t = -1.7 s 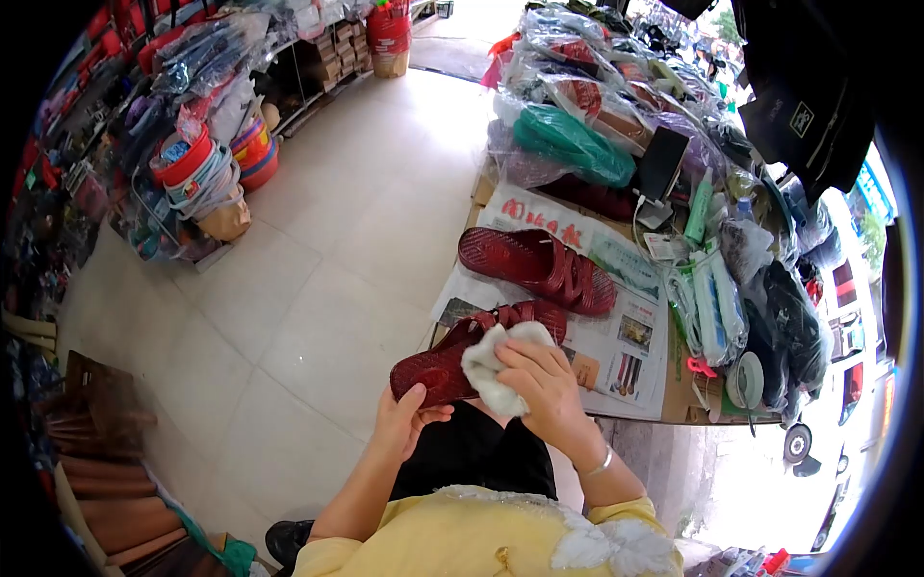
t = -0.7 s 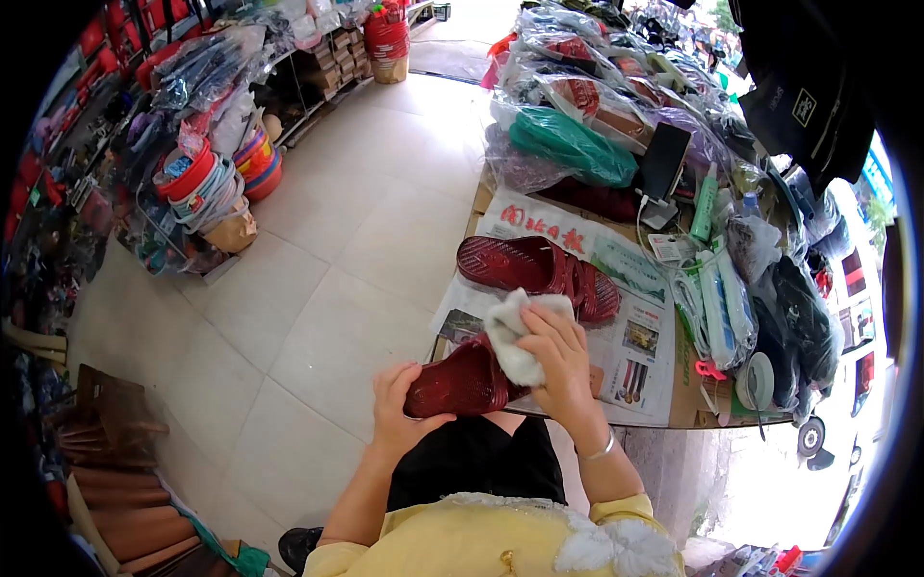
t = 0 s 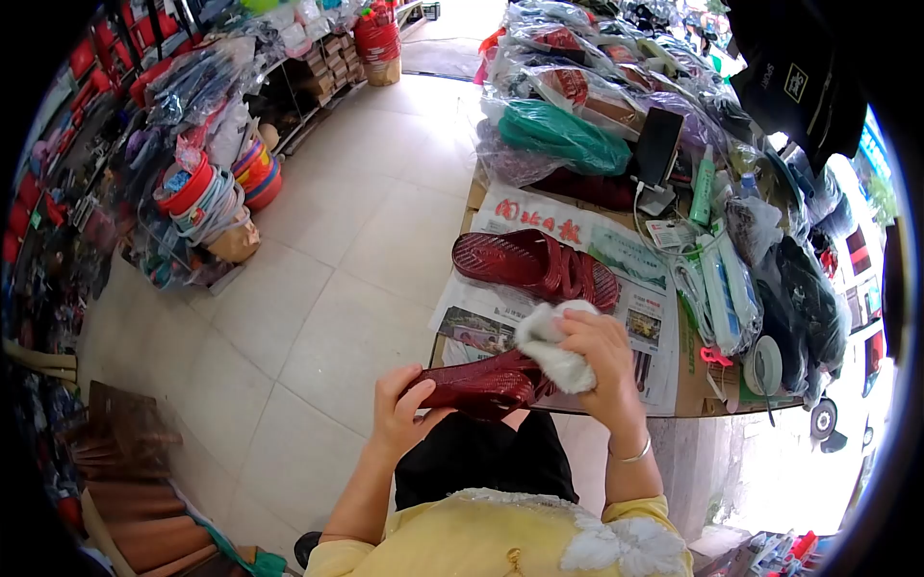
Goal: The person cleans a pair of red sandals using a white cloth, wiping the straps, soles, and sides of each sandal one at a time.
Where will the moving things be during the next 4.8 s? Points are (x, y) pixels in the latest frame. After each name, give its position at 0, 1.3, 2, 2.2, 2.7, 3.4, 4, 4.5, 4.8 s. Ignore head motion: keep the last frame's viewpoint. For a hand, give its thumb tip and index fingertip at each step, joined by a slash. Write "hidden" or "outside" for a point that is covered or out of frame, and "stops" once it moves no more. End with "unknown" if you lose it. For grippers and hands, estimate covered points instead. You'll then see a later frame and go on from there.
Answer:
dark red sandal: (488, 384) (489, 377) (489, 360) (493, 357) (494, 356) (494, 356) (506, 350) stops
white cloth: (556, 343) (544, 355) (520, 365) (534, 405) (538, 405) (501, 364) (484, 393) (467, 416) (590, 360)
left hand: (452, 407)/(428, 383) (452, 406)/(424, 363) (456, 403)/(425, 346) (455, 403)/(425, 345) (455, 403)/(426, 346) (455, 403)/(423, 346) (452, 403)/(421, 348) (448, 397)/(415, 343) (459, 395)/(434, 340)
right hand: (565, 370)/(565, 344) (552, 377)/(542, 359) (529, 388)/(512, 361) (539, 423)/(525, 405) (544, 411)/(536, 394) (500, 386)/(494, 369) (481, 416)/(483, 403) (468, 431)/(465, 422) (565, 379)/(583, 366)

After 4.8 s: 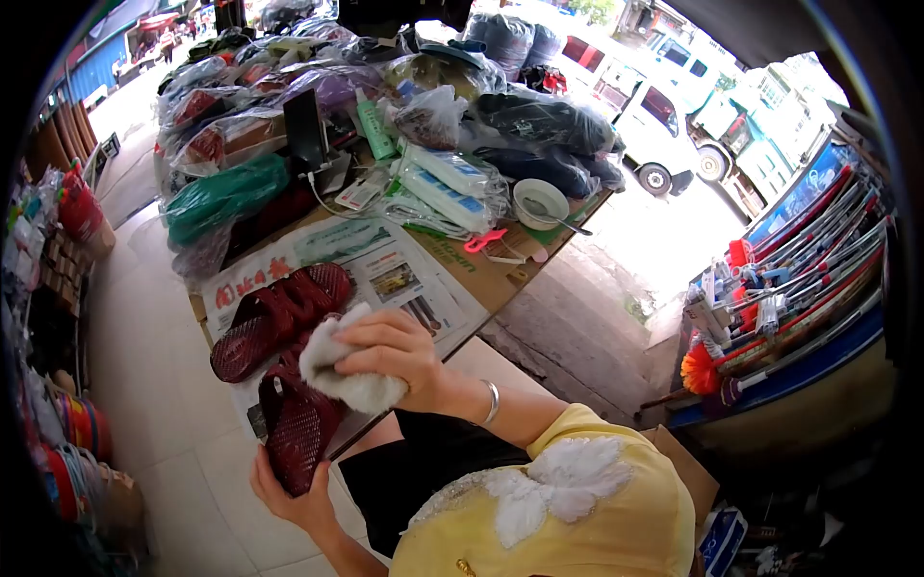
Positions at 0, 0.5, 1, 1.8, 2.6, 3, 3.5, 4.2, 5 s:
dark red sandal: (306, 407) (309, 399) (308, 402) (288, 383) (305, 396) stops
white cloth: (346, 362) (347, 379) (347, 402) (301, 445) (259, 459) (294, 442) (293, 446) (277, 475) (293, 463)
left hand: (322, 465)/(259, 448) (328, 457)/(260, 441) (330, 455)/(259, 444) (342, 463)/(278, 437) (267, 473)/(250, 449) (299, 465)/(295, 437) (300, 464)/(292, 432) (293, 484)/(278, 467) (309, 470)/(292, 456)
right hand: (349, 391)/(340, 374) (351, 402)/(342, 388) (345, 420)/(333, 409) (329, 452)/(274, 409) (338, 377)/(321, 362) stops

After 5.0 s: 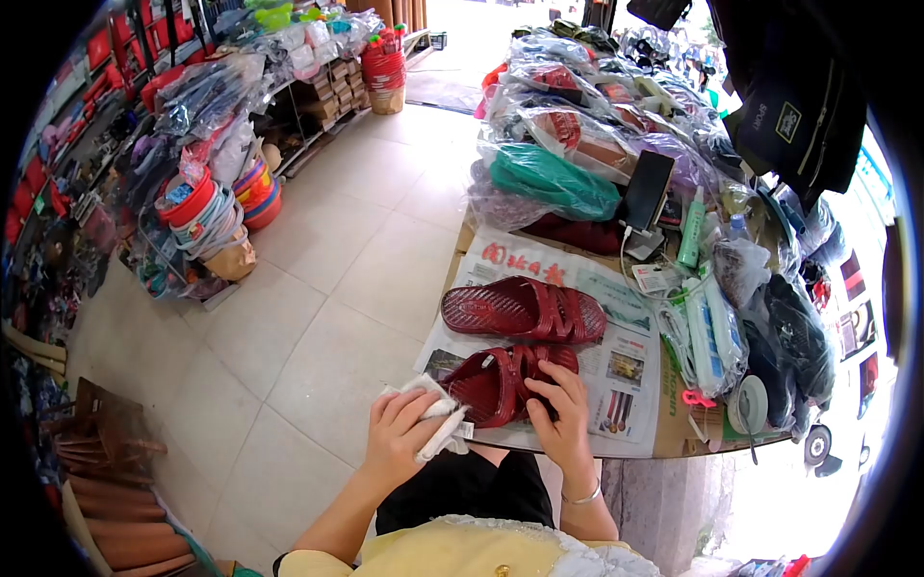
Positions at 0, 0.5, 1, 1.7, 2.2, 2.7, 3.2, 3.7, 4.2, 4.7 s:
white cloth: (433, 417) (461, 415) (440, 402) (442, 405) (440, 410) (439, 410) (440, 411) (440, 410) (467, 397) (419, 402)
left hand: (436, 431)/(440, 414) (461, 434)/(469, 404) (561, 482)/(589, 449) (564, 468)/(587, 433) (570, 470)/(594, 437) (574, 474)/(598, 442) (576, 479)/(601, 447) (563, 514)/(593, 490) (464, 420)/(480, 384) (403, 423)/(430, 393)
right hand: (529, 403)/(530, 383) (475, 442)/(480, 408) (484, 424)/(483, 405) (485, 427)/(483, 407) (480, 431)/(482, 409) (482, 431)/(482, 409) (483, 432)/(482, 409) (481, 433)/(482, 408) (499, 425)/(515, 382) (502, 419)/(522, 379)

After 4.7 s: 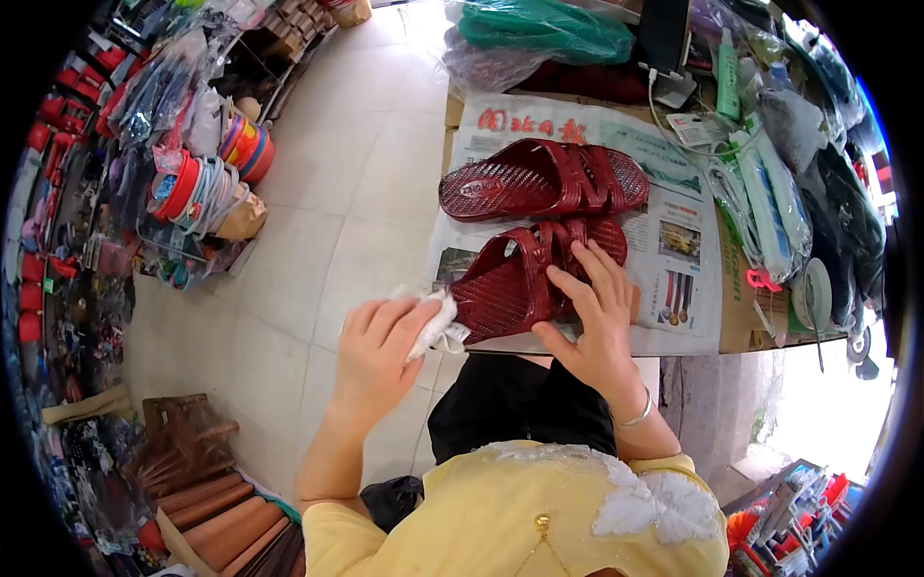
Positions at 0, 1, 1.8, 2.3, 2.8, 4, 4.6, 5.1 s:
dark red sandal: (531, 280) (536, 294) (529, 302) (514, 302) (518, 303) (512, 302) (522, 301) (521, 301)
white cloth: (432, 322) (459, 325) (395, 322) (381, 331) (389, 337) (274, 506) (439, 333) (420, 329)
left hand: (419, 350)/(440, 309) (459, 356)/(468, 319) (416, 347)/(423, 319) (404, 349)/(411, 330) (399, 348)/(391, 324) outside (446, 350)/(464, 327) (437, 350)/(449, 334)
right hand: (538, 325)/(553, 271) (597, 302)/(591, 267) (562, 322)/(590, 252) stops

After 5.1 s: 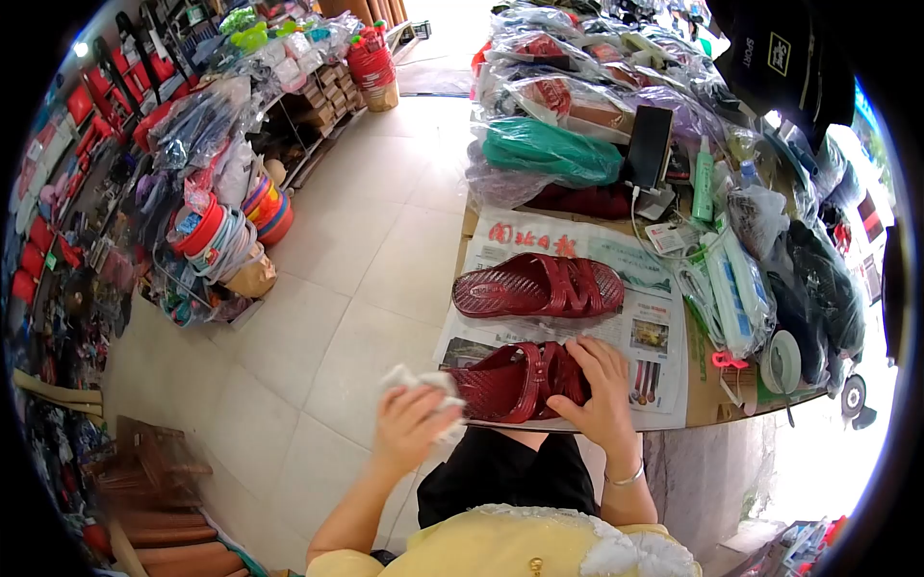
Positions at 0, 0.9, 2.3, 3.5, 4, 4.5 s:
dark red sandal: (513, 382) (518, 348) (532, 368) (510, 381) stops
white cloth: (427, 400) (442, 392) (496, 371) (407, 365) (413, 374) (469, 391)
left hand: (439, 419)/(451, 405) (458, 410)/(461, 395) (469, 382)/(486, 347) (410, 384)/(405, 350) (415, 392)/(412, 358) (450, 402)/(459, 372)
right hand: (547, 400)/(572, 345) (543, 391)/(574, 328) (537, 413)/(575, 343) stops

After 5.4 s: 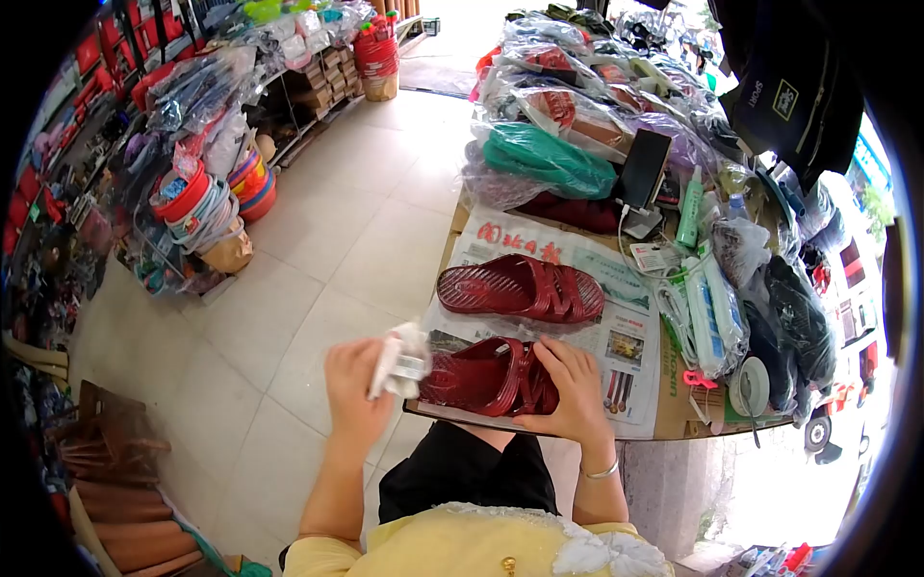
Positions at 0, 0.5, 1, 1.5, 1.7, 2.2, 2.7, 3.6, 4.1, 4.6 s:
white cloth: (401, 361) (402, 343) (429, 354) (453, 376) (397, 360) (395, 353) (413, 357) (451, 376) (418, 353) (399, 332)
left hand: (391, 379)/(390, 342) (396, 365)/(399, 328) (413, 371)/(425, 336) (430, 390)/(443, 355) (395, 380)/(395, 346) (391, 375)/(389, 341) (400, 375)/(402, 342) (430, 389)/(440, 352) (405, 371)/(409, 336) (393, 358)/(397, 323)

